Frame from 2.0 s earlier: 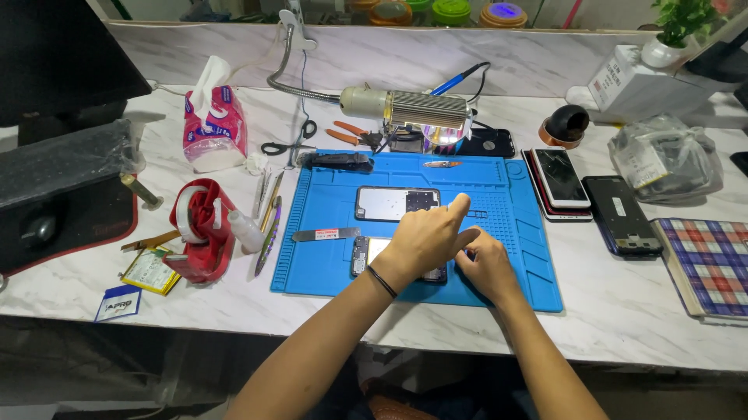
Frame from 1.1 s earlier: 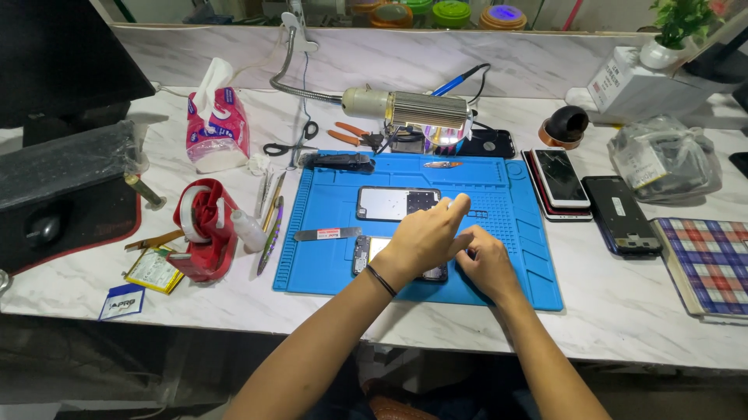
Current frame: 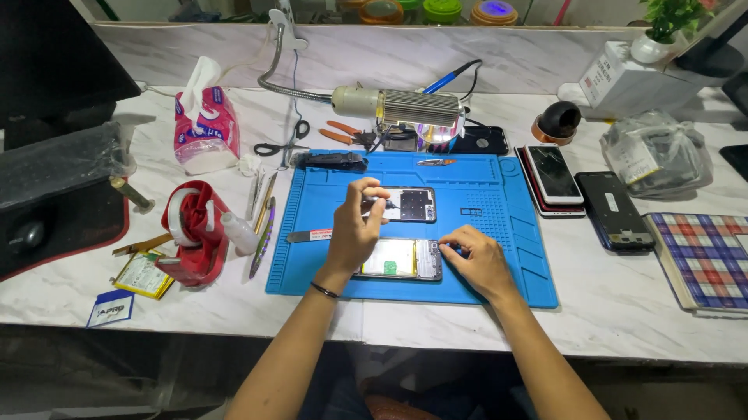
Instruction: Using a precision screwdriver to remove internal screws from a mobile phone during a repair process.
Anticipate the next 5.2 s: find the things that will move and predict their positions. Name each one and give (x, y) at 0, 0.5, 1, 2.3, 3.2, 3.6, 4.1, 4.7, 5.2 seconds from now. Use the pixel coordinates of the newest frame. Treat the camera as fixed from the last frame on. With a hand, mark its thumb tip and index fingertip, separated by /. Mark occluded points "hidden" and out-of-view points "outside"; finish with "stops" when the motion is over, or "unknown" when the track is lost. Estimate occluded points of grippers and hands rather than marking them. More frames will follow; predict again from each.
dark precision screwdriver: (378, 202) (351, 205) (342, 205) (364, 212) (401, 212) stops
left hand: (383, 201)/(378, 182) (354, 207)/(344, 191) (344, 205)/(334, 189) (370, 216)/(360, 195) (412, 215)/(404, 194) stops

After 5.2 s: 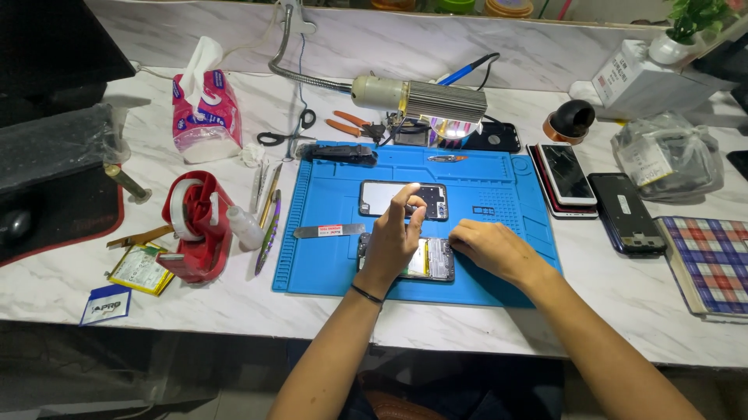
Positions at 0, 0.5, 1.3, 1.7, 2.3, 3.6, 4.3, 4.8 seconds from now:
dark precision screwdriver: (410, 209) (410, 209) (410, 209) (411, 208) (410, 208) (408, 208) (425, 224) (456, 235)
left hand: (423, 212)/(418, 188) (424, 212)/(418, 187) (423, 212)/(418, 187) (423, 211)/(418, 186) (423, 212)/(418, 187) (421, 210)/(416, 186) (437, 228)/(434, 203) (461, 242)/(464, 221)

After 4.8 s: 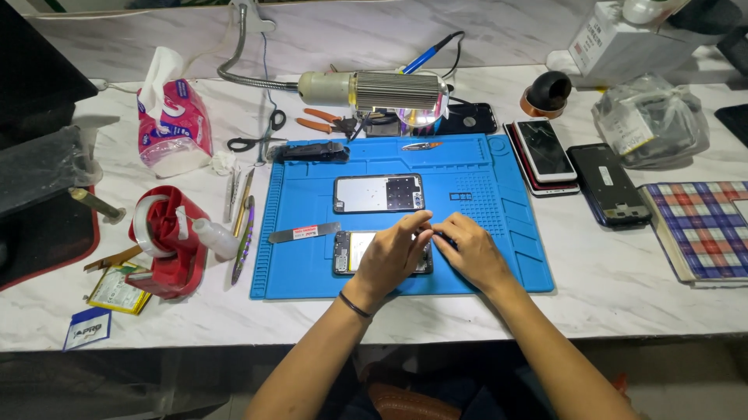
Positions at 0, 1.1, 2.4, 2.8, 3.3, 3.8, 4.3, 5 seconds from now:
left hand: (431, 234)/(431, 213) (431, 232)/(434, 211) (453, 222)/(431, 209) (439, 232)/(442, 219) (419, 216)/(430, 199) (416, 216)/(426, 198) (426, 220)/(435, 209) (429, 204)/(415, 201)
right hand: (434, 237)/(429, 232) (434, 238)/(430, 235) (438, 237)/(446, 243) (434, 236)/(447, 242) (432, 239)/(428, 234) (433, 238)/(427, 230) (431, 238)/(431, 235) (432, 239)/(431, 235)

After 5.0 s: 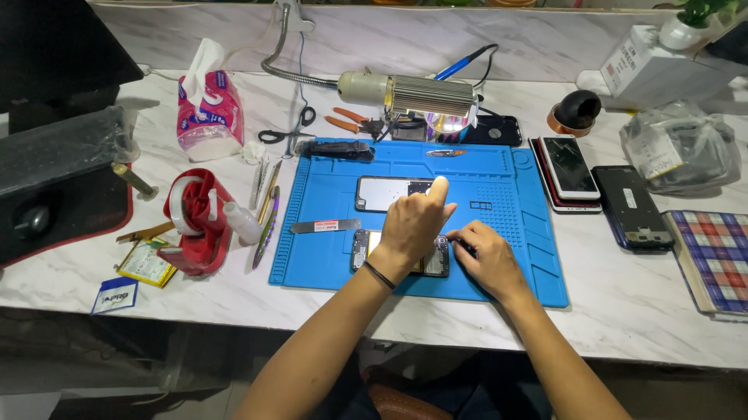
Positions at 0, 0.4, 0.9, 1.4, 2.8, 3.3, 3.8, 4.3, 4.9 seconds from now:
left hand: (451, 207)/(438, 203) (457, 207)/(442, 203) (472, 227)/(455, 208) (471, 224)/(452, 206) (437, 216)/(452, 200) (449, 225)/(465, 208) (451, 222)/(465, 207) (477, 224)/(462, 204) (468, 227)/(462, 205)
right hand: (450, 243)/(448, 239) (449, 242)/(450, 240) (451, 242)/(453, 243) (450, 241)/(458, 247) (452, 244)/(445, 236) (449, 242)/(446, 235) (449, 243)/(446, 235) (452, 241)/(453, 242) (451, 241)/(461, 250)

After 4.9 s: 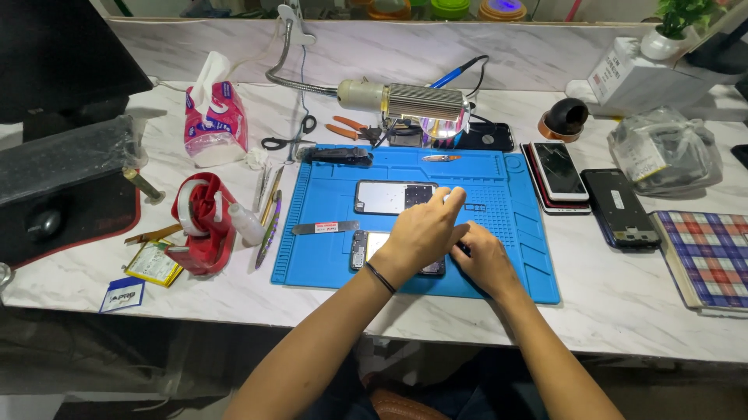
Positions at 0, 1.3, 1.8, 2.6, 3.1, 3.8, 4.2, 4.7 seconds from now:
dark precision screwdriver: hidden hidden hidden hidden hidden (374, 183) (326, 193) (327, 204)
left hand: (463, 227)/(457, 206) (444, 234)/(458, 217) (452, 226)/(450, 216) (465, 236)/(451, 215) (448, 232)/(457, 216) (387, 196)/(380, 165) (331, 186)/(317, 161) (331, 198)/(311, 177)
right hand: (448, 243)/(457, 251) (446, 243)/(442, 237) (446, 243)/(452, 248) (450, 245)/(456, 249) (443, 243)/(457, 250) (448, 243)/(441, 236) stops

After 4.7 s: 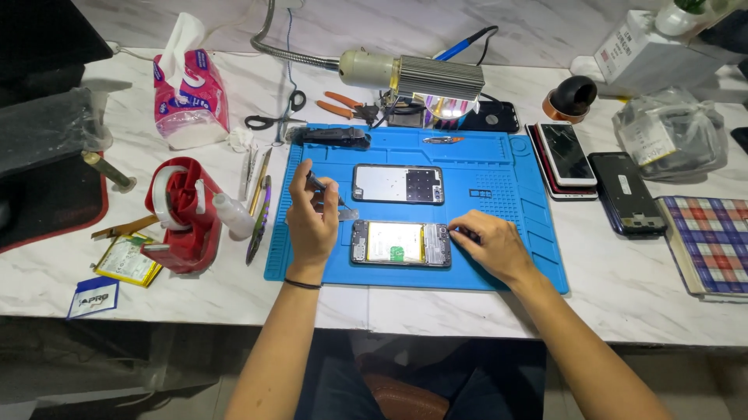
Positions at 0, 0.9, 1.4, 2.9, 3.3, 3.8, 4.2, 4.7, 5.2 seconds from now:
dark precision screwdriver: (326, 194) (326, 193) (324, 191) (324, 193) (323, 192) (322, 191) (319, 190) (323, 192) (437, 194)
left hand: (329, 187)/(307, 164) (332, 188)/(309, 164) (331, 187)/(309, 163) (330, 187)/(308, 162) (330, 187)/(309, 163) (329, 187)/(308, 163) (326, 186)/(305, 163) (328, 188)/(307, 165) (446, 202)/(446, 172)
right hand: (452, 233)/(447, 229) (452, 227)/(456, 232) (450, 228)/(456, 232) (449, 228)/(460, 232) (450, 228)/(459, 233) (429, 193)/(436, 197) (407, 169)/(408, 174) (468, 215)/(450, 208) (457, 225)/(444, 218)

